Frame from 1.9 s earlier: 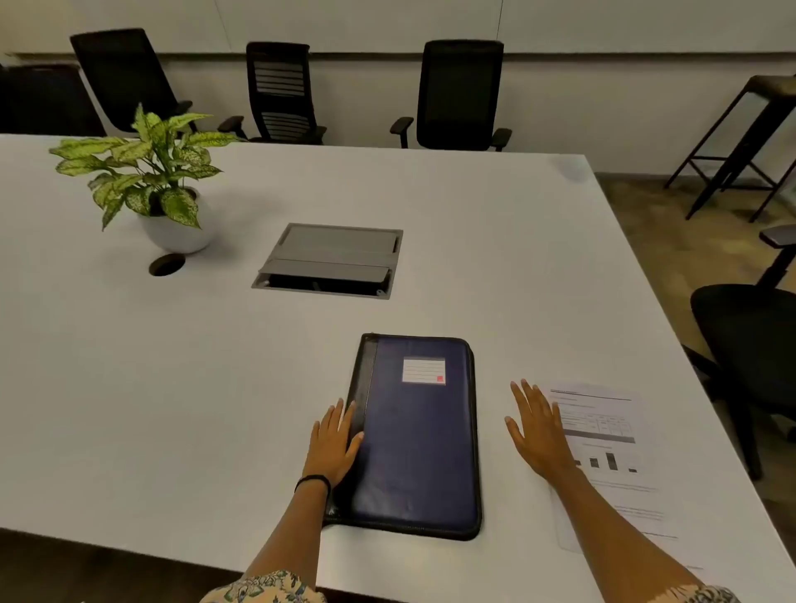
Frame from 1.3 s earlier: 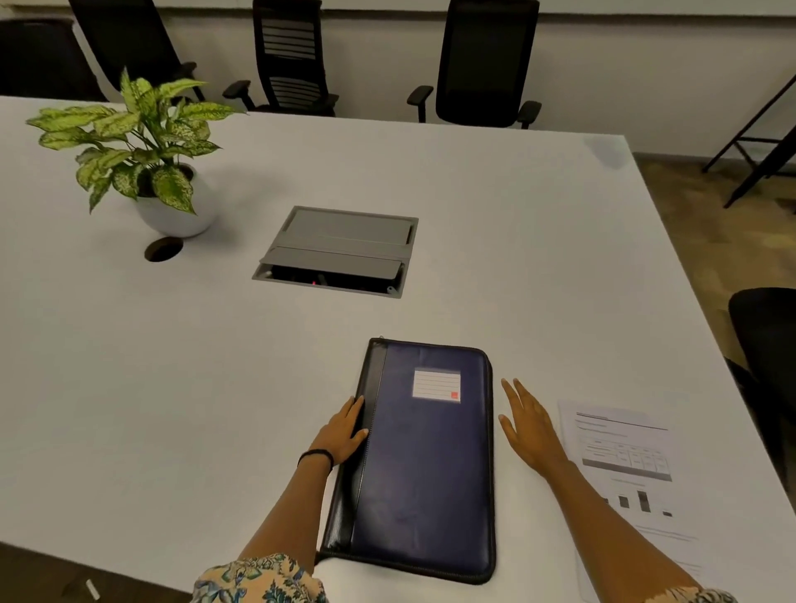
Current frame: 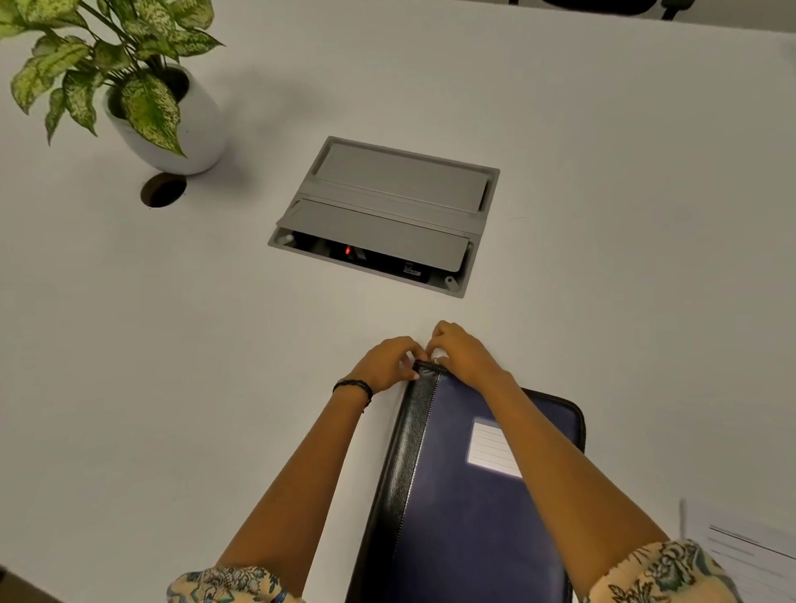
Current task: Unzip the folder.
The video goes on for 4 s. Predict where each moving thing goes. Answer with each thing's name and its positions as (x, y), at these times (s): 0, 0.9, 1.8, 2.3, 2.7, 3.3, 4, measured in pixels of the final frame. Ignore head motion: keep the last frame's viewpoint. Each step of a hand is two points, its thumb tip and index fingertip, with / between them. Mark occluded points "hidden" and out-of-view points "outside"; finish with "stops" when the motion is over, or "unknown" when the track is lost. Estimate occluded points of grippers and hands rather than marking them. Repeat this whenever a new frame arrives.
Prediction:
navy blue zippered folder: (473, 510) (473, 507) (472, 521) (475, 520) (468, 516) (471, 524) (468, 534)
left hand: (415, 377)/(421, 361) (423, 352)/(421, 360) (424, 354)/(420, 363) (507, 383)/(504, 386) (542, 393)/(535, 395) (542, 391)/(535, 393) (525, 575)/(527, 503)
right hand: (440, 355)/(429, 352) (465, 353)/(458, 357) (605, 428)/(600, 429) (595, 419)/(585, 416) (609, 429)/(593, 421) (603, 562)/(587, 537) (602, 548)/(583, 526)

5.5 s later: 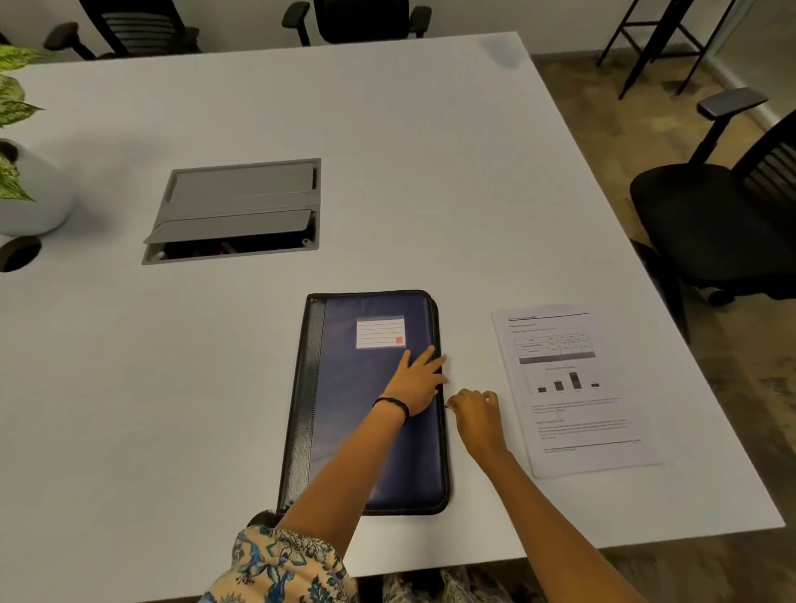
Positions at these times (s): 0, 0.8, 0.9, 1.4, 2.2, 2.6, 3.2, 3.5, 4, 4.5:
navy blue zippered folder: (367, 400) (372, 396) (376, 391) (376, 387) (376, 392) (378, 394) (376, 395) stops
left hand: (431, 386)/(442, 376) (425, 372)/(444, 368) (425, 365)/(443, 362) (423, 361)/(440, 359) (444, 404)/(445, 403) (444, 405)/(445, 405) (443, 431)/(444, 436) (438, 488)/(437, 511) (439, 502)/(447, 516) (437, 503)/(435, 518)
right hand: (461, 404)/(449, 399) (451, 392)/(450, 384) (456, 384)/(451, 381) (465, 400)/(454, 399) (479, 497)/(468, 476) (488, 536)/(472, 519) (458, 497)/(461, 511) (455, 503)/(452, 498) (468, 512)/(450, 508) (454, 463)/(459, 471)

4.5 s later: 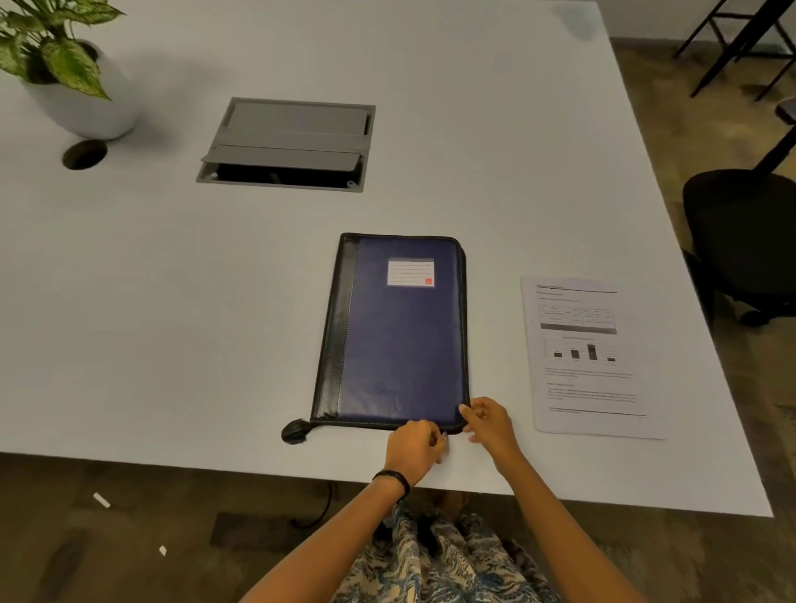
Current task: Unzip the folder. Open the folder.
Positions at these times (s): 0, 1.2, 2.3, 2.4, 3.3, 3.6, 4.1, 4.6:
navy blue zippered folder: (394, 329) (392, 335) (393, 334) (392, 334) (391, 322) (376, 327) (334, 331) (346, 338)
left hand: (441, 433)/(437, 446) (334, 433)/(327, 446) (305, 434)/(299, 448) (297, 433)/(293, 447) (357, 410)/(325, 365) (323, 406)/(314, 369) (271, 390)/(291, 389) (282, 398)/(303, 440)
right hand: (462, 404)/(465, 412) (465, 413)/(469, 411) (448, 393)/(448, 393) (447, 391)/(447, 389) (469, 357)/(470, 364) (459, 375)/(468, 372) (472, 374)/(472, 375) (498, 381)/(499, 385)

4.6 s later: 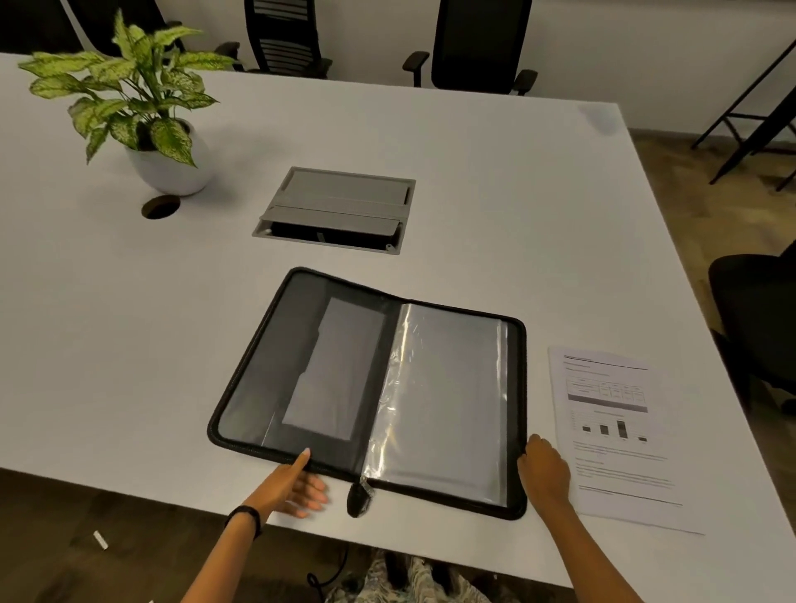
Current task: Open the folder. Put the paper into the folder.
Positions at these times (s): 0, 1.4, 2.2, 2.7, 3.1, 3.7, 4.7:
printed paper with bar chart: (614, 431) (620, 432) (614, 426) (547, 412) (491, 402) (483, 395) (548, 318)
left hand: (309, 447)/(326, 494) (561, 427)/(574, 419) (569, 417)/(565, 402) (496, 392)/(497, 378) (440, 390)/(442, 377) (421, 364)/(424, 368) (437, 339)/(439, 309)
right hand: (525, 451)/(526, 455) (660, 520)/(663, 488) (659, 495)/(665, 474) (597, 432)/(602, 422) (537, 405)/(539, 395) (525, 396)/(528, 386) (577, 339)/(577, 334)

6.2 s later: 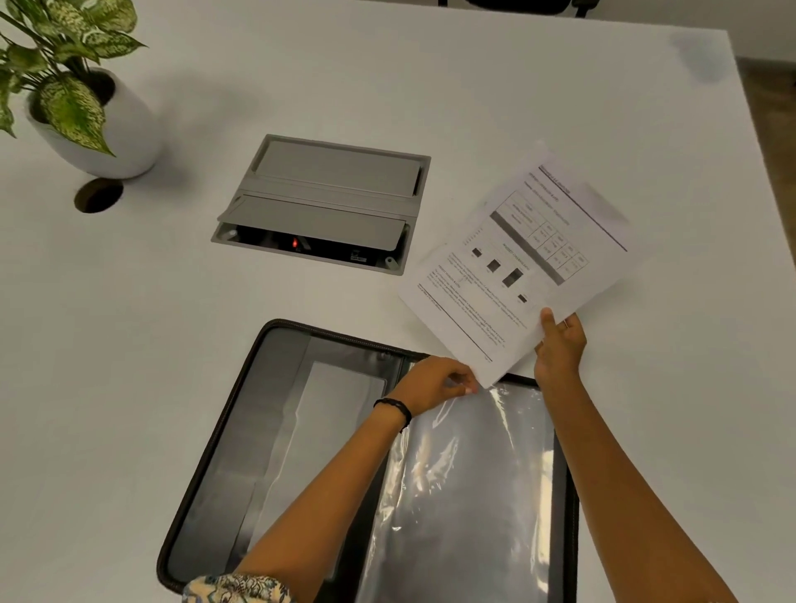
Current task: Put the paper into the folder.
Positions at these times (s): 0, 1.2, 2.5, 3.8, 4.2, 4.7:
printed paper with bar chart: (521, 267) (510, 314) (481, 349) (477, 392) (473, 423) (470, 457)
left hand: (469, 388)/(471, 387) (424, 358)/(418, 339) (435, 292)/(423, 284) (436, 302)/(447, 284) (431, 329)/(440, 310) (442, 347)/(439, 335)
right hand: (542, 310)/(548, 299) (546, 331)/(549, 321) (535, 316)/(541, 302) (546, 321)/(540, 301) (543, 347)/(536, 331) (538, 366)/(533, 359)

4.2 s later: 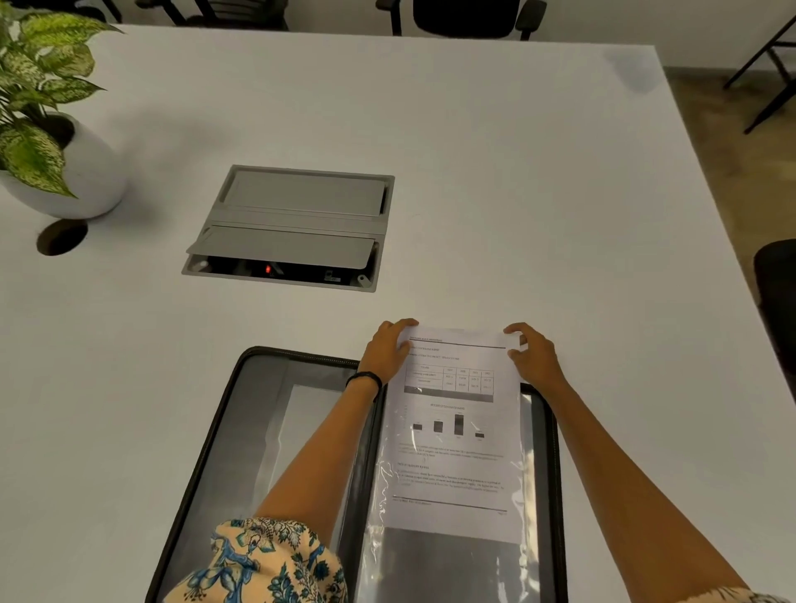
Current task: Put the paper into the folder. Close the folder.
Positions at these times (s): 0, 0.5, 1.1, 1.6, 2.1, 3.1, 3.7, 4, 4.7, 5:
navy blue zippered folder: (372, 500) (372, 500) (372, 500) (372, 500) (372, 500) (374, 492) (372, 559) (390, 597) (470, 523) (480, 505)
printed paper with bar chart: (454, 430) (454, 464) (455, 498) (452, 512) (453, 520) (453, 520) (453, 520) (453, 520) hidden hidden
left hand: (406, 341)/(414, 322) (418, 358)/(414, 346) (420, 367)/(411, 381) (417, 387)/(408, 388) (407, 432)/(402, 387) (222, 539)/(179, 509) (164, 539)/(189, 531) (261, 595)/(284, 595) outside/(369, 579) outside
right hand: (514, 349)/(506, 335) (511, 368)/(506, 362) (503, 375)/(499, 389) (502, 387)/(507, 403) (517, 454)/(530, 421) outside/(532, 552) (505, 598)/(494, 560) outside outside outside

